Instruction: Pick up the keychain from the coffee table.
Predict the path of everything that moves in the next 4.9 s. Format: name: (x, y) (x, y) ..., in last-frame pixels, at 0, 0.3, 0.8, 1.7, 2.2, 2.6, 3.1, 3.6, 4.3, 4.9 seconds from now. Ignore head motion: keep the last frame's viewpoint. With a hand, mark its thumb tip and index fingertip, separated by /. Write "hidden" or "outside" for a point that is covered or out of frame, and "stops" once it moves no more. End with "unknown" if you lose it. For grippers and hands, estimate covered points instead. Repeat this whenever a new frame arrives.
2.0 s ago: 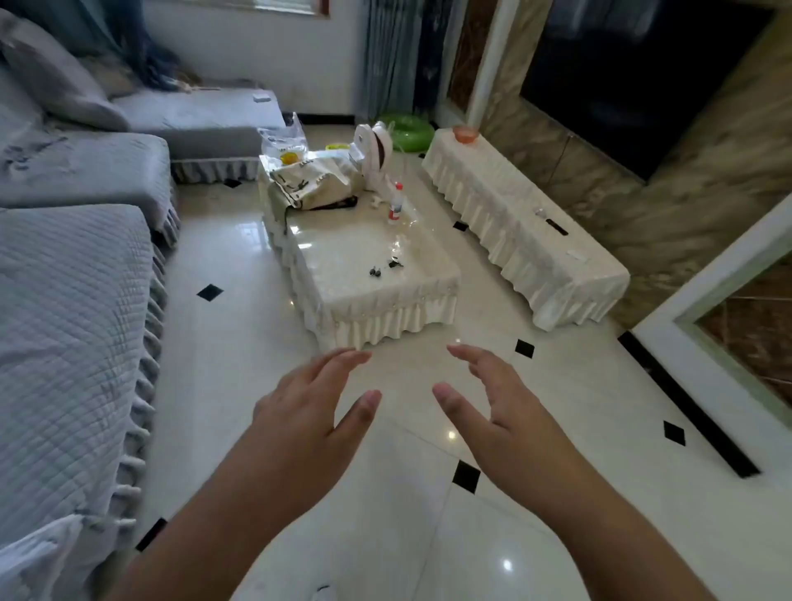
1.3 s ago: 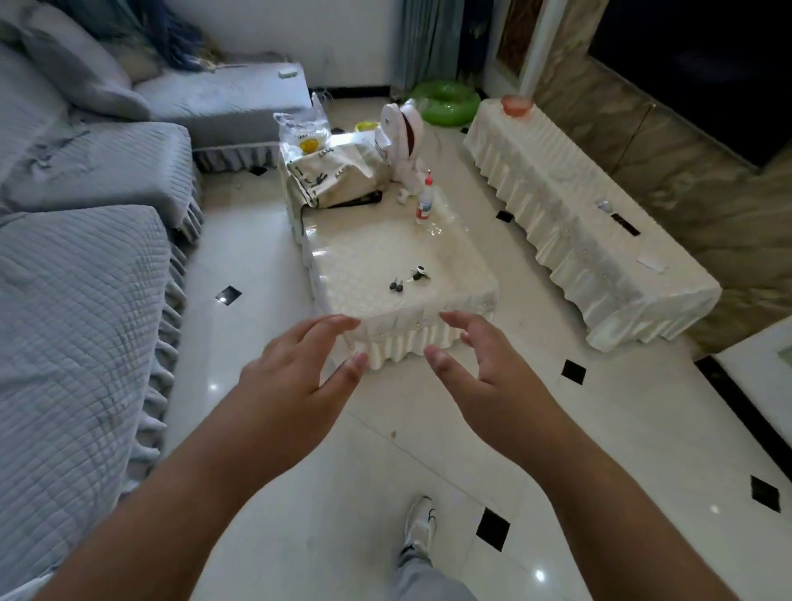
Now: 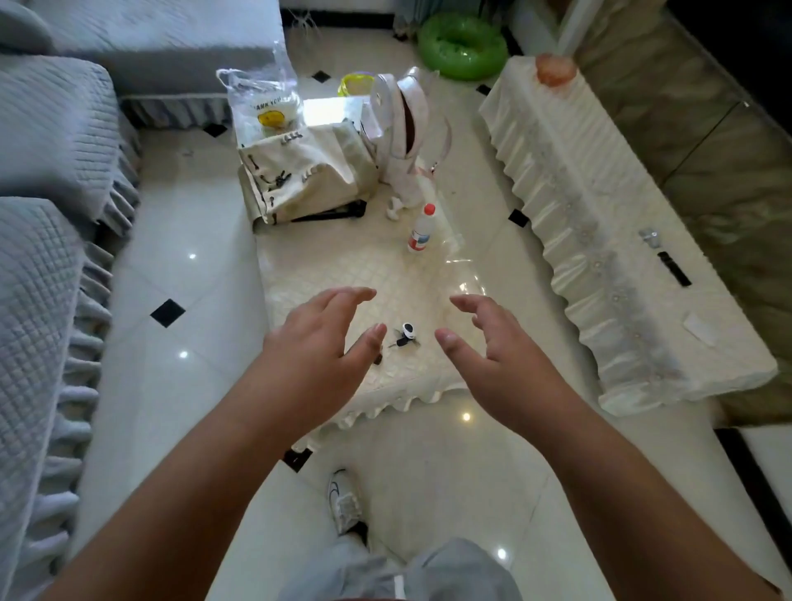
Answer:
keychain with white fob and keys: (406, 335) (406, 335) (406, 335) (405, 336) (406, 338) (406, 336) (381, 317) (362, 310) (358, 330) (378, 270)
black key with small ring: (370, 355) (370, 355) (370, 355) (370, 355) (370, 355) (370, 355) (370, 355) (370, 355) (377, 324) (387, 277)
left hand: (383, 321)/(379, 284) (400, 264)/(389, 241) (405, 265)/(392, 251) (388, 314)/(382, 306) (390, 315)/(387, 313) (390, 318)/(387, 315) (392, 317)/(390, 305) (373, 306)/(369, 302) (356, 317)/(352, 314) (384, 245)/(378, 235)
right hand: (443, 329)/(453, 293) (447, 274)/(453, 251) (434, 272)/(435, 256) (418, 343)/(417, 340) (416, 347)/(417, 342) (412, 343)/(414, 342) (388, 314)/(389, 311) (383, 312)/(380, 312) (366, 350)/(367, 350) (390, 261)/(390, 258)

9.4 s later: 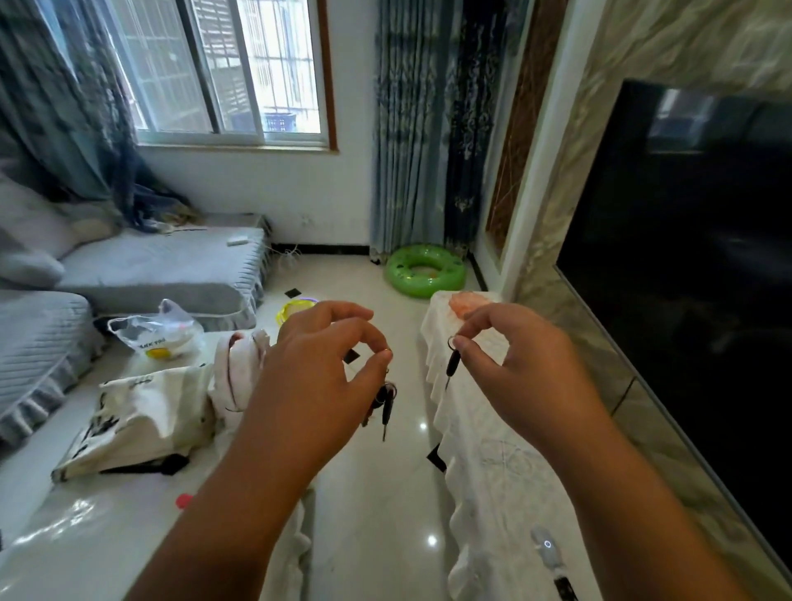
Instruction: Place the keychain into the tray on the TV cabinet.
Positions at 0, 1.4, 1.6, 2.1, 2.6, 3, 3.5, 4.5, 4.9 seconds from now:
keychain with white fob and keys: (382, 401) (365, 216) (372, 192) (365, 180) (389, 163) (420, 167) (451, 174) (477, 252) (471, 273)
black key with small ring: (453, 363) (391, 207) (396, 185) (388, 175) (407, 172) (436, 171) (463, 182) (474, 267) (461, 296)
left hand: (388, 356)/(388, 356) (368, 199)/(368, 197) (372, 177)/(371, 176) (366, 170)/(366, 168) (392, 160)/(393, 159) (424, 163)/(424, 163) (457, 172)/(456, 171) (479, 251)/(480, 250) (473, 273)/(474, 271)
right hand: (452, 337)/(457, 340) (392, 196)/(395, 197) (396, 178)/(399, 178) (388, 170)/(390, 170) (411, 170)/(411, 169) (440, 170)/(440, 168) (466, 181)/(467, 180) (475, 269)/(476, 268) (463, 296)/(464, 297)

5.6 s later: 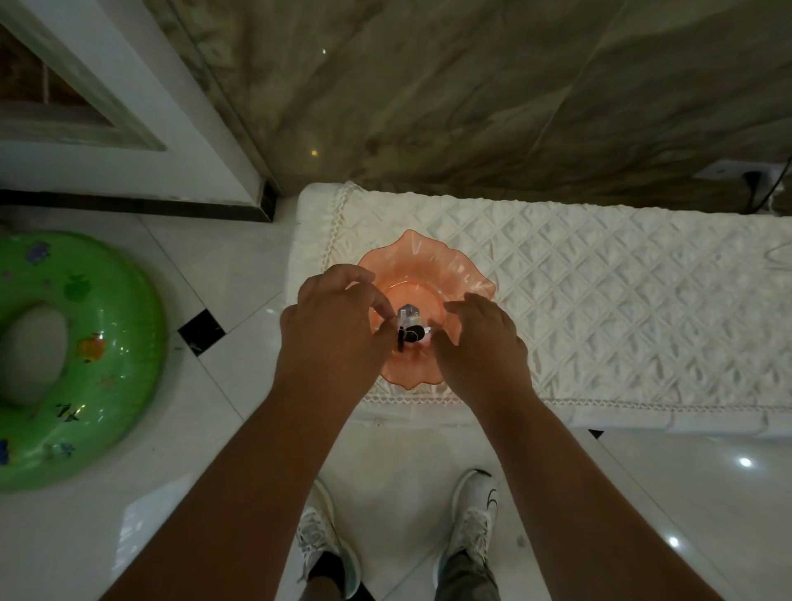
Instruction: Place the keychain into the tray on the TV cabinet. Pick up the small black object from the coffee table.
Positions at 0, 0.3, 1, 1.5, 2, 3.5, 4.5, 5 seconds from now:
keychain with white fob and keys: (402, 336) (405, 336) (418, 369) (418, 369) (418, 369) hidden hidden hidden
left hand: (398, 320)/(390, 316) (387, 331)/(385, 326) (436, 282)/(402, 222) unknown
right hand: (439, 326)/(445, 300) (433, 318)/(443, 294) (466, 274)/(492, 233) unknown

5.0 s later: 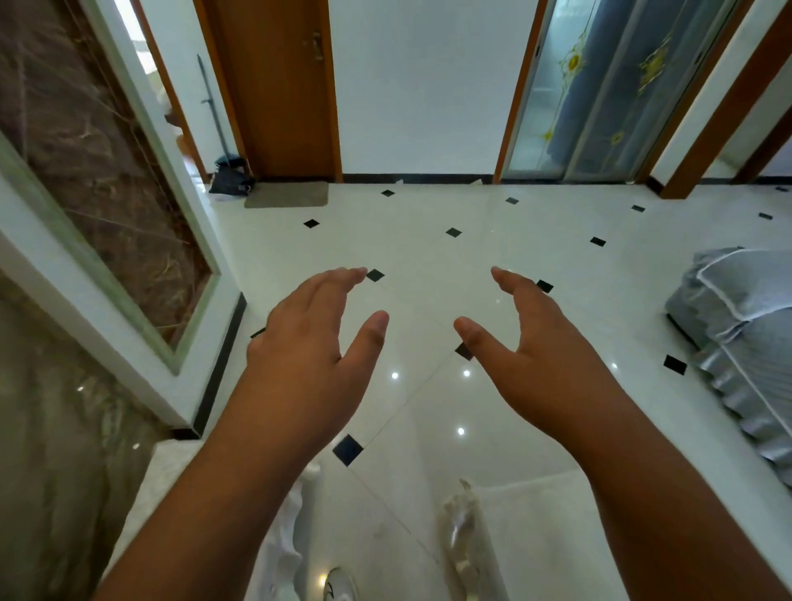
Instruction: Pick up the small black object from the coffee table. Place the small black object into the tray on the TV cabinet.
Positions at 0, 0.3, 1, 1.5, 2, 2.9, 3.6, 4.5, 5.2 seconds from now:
small black key: hidden hidden hidden hidden (624, 488) (624, 488) (624, 488) (624, 494) (668, 483)
left hand: (385, 312)/(368, 264) (359, 198)/(352, 170) (460, 112)/(454, 98) (598, 110)/(605, 99) (729, 157)/(752, 156) outside outside (719, 485)/(727, 502) (726, 477)/(736, 496)
right hand: (462, 318)/(498, 261) (410, 219)/(446, 183) (487, 126)/(511, 111) (629, 137)/(665, 133) (745, 182)/outside outside (745, 452)/(760, 481) (619, 491)/(622, 497) (666, 484)/(666, 487)

